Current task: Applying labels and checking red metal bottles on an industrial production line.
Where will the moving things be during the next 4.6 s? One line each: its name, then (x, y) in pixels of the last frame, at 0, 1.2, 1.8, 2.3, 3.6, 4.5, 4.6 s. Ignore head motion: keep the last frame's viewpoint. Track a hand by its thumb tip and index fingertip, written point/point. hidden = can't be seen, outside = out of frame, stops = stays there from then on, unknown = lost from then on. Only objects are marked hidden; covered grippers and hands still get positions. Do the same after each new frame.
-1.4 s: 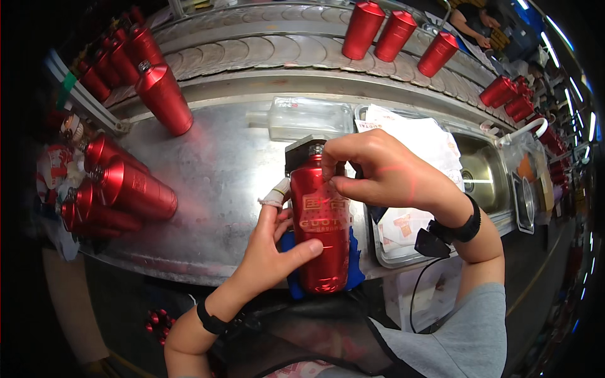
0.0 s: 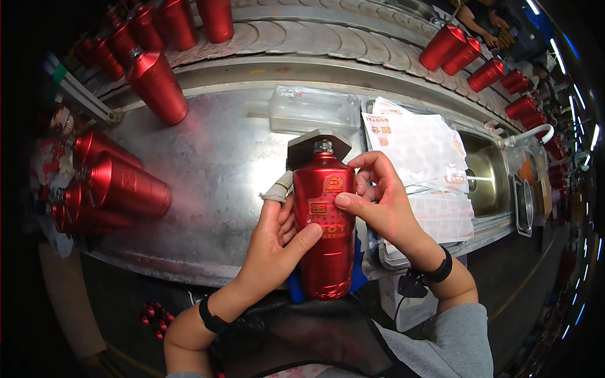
left hand: (320, 227)/(290, 174) (319, 221)/(293, 175) (319, 220)/(297, 182) (316, 182)/(300, 157) (314, 179)/(306, 154) (319, 182)/(307, 158) (320, 183)/(306, 158)
right hand: (337, 200)/(351, 167) (328, 183)/(341, 163) (321, 180)/(343, 164) (332, 184)/(342, 163) (334, 183)/(344, 166) stops

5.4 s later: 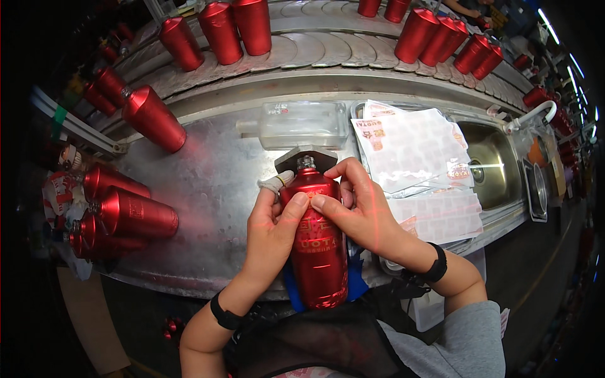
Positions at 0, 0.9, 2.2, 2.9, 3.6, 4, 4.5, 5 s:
left hand: (301, 194)/(292, 172) (295, 212)/(283, 183) (306, 220)/(293, 189) (311, 220)/(295, 190) (305, 211)/(301, 190) (298, 219)/(299, 195) (303, 214)/(302, 199) (311, 212)/(304, 195)
right hand: (315, 200)/(333, 179) (337, 207)/(333, 180) (328, 220)/(336, 179) (322, 225)/(340, 179) (322, 216)/(338, 179) (313, 229)/(340, 177) (314, 215)/(339, 178) (326, 213)/(338, 179)

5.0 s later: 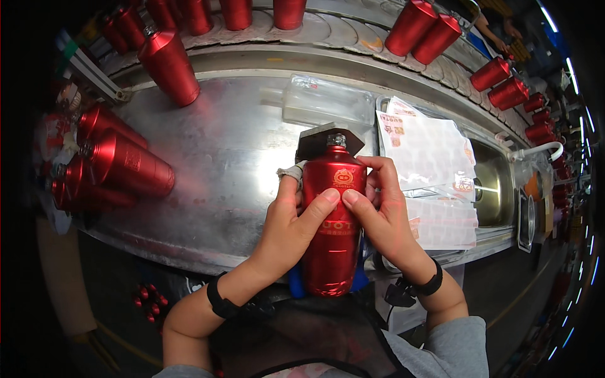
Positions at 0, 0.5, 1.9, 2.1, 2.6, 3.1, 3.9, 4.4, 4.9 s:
dark blue squeegee: hidden hidden hidden hidden hidden (379, 256) (395, 210) (377, 145) (369, 191)
left hand: (334, 190)/(323, 173) (337, 190)/(319, 164) (335, 222)/(307, 177) (334, 228)/(309, 178) (322, 216)/(309, 181) (333, 221)/(311, 179) (327, 232)/(304, 182) (327, 235)/(307, 183) (332, 233)/(311, 187)
right hand: (345, 194)/(360, 163) (349, 199)/(360, 162) (345, 226)/(367, 165) (351, 223)/(368, 166) (356, 218)/(369, 167) (366, 208)/(362, 168) (402, 181)/(393, 168) (368, 147)/(379, 129) (358, 196)/(368, 174)

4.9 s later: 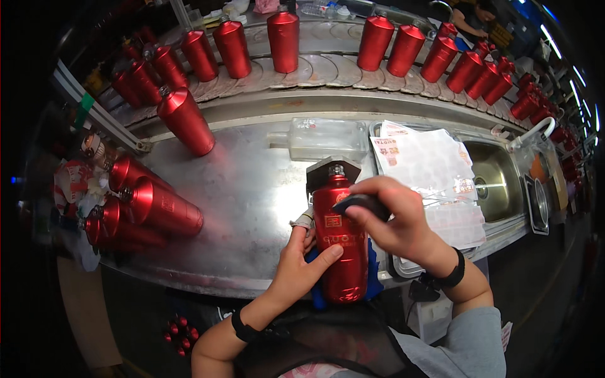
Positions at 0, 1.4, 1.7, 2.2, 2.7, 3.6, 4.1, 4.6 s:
red metal bottle with gold lettering: (340, 238) (348, 237) (347, 235) (345, 239) (338, 237) (329, 238) (317, 236) (306, 227)
dark blue squeegee: (360, 205) (377, 229) (379, 236) (388, 245) (377, 232) (352, 246) (321, 247) (279, 274)
left hand: (340, 247)/(319, 212) (340, 221)/(333, 194) (340, 233)/(336, 205) (348, 235)/(350, 211) (330, 253)/(327, 228) (312, 256)/(315, 230) (294, 257)/(296, 229) (268, 257)/(270, 233)
right hand: (352, 211)/(356, 192) (373, 220)/(383, 211) (374, 232)/(385, 220) (385, 238)/(393, 227) (375, 222)/(385, 213) (363, 266)/(349, 257) (333, 271)/(311, 264) (293, 294)/(279, 284)

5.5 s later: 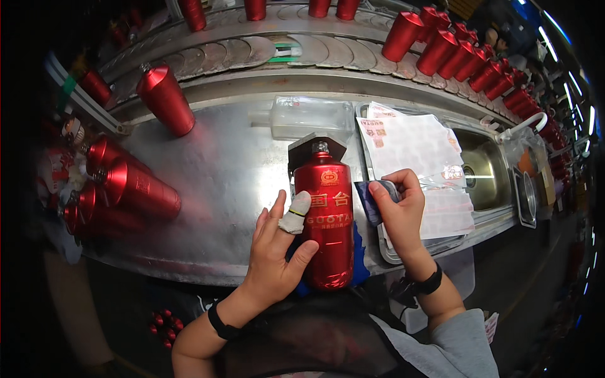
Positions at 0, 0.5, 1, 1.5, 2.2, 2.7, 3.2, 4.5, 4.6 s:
red metal bottle with gold lettering: (325, 219) (309, 215) (313, 207) (312, 208) (306, 207) stops
dark blue squeegee: (374, 198) (350, 207) (358, 201) (358, 201) (359, 191) (311, 203) (342, 219) (384, 208) (395, 206)
left hand: (318, 243)/(306, 199) (306, 226)/(278, 175) (321, 218)/(319, 185) (335, 223)/(331, 202) (285, 218)/(287, 189) (286, 240)/(291, 210) (297, 223)/(304, 197) (299, 275)/(275, 202) (304, 272)/(278, 200)
right hand: (371, 182)/(381, 180) (347, 196)/(362, 188) (357, 188)/(369, 184) (359, 189)/(370, 185) (355, 182)/(367, 176) (321, 219)/(313, 208) (336, 224)/(343, 217) (381, 210)/(384, 203) (395, 201)/(396, 198)

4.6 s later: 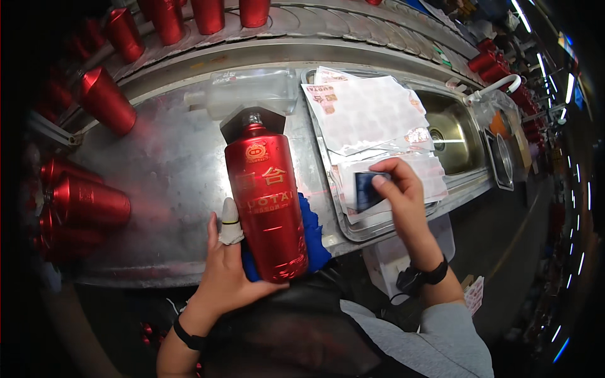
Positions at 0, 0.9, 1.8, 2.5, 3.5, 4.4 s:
red metal bottle with gold lettering: (268, 203) (274, 202) (275, 208) (282, 203) stops
dark blue squeegee: (371, 189) (391, 184) hidden (340, 246) (340, 239) (334, 247)
small square gold decal: hidden (372, 176) (285, 258) (294, 240) (292, 243) (289, 241)
left hand: (282, 275)/(239, 202) (294, 267)/(240, 197) (274, 264)/(244, 206) (284, 243)/(281, 204) (291, 263)/(239, 196) (289, 257)/(242, 195)
right hand: (371, 183)/(372, 180) (372, 167)/(375, 159) (304, 260)/(312, 251) (302, 255)/(320, 217) (298, 251)/(319, 212) (296, 253)/(317, 214)

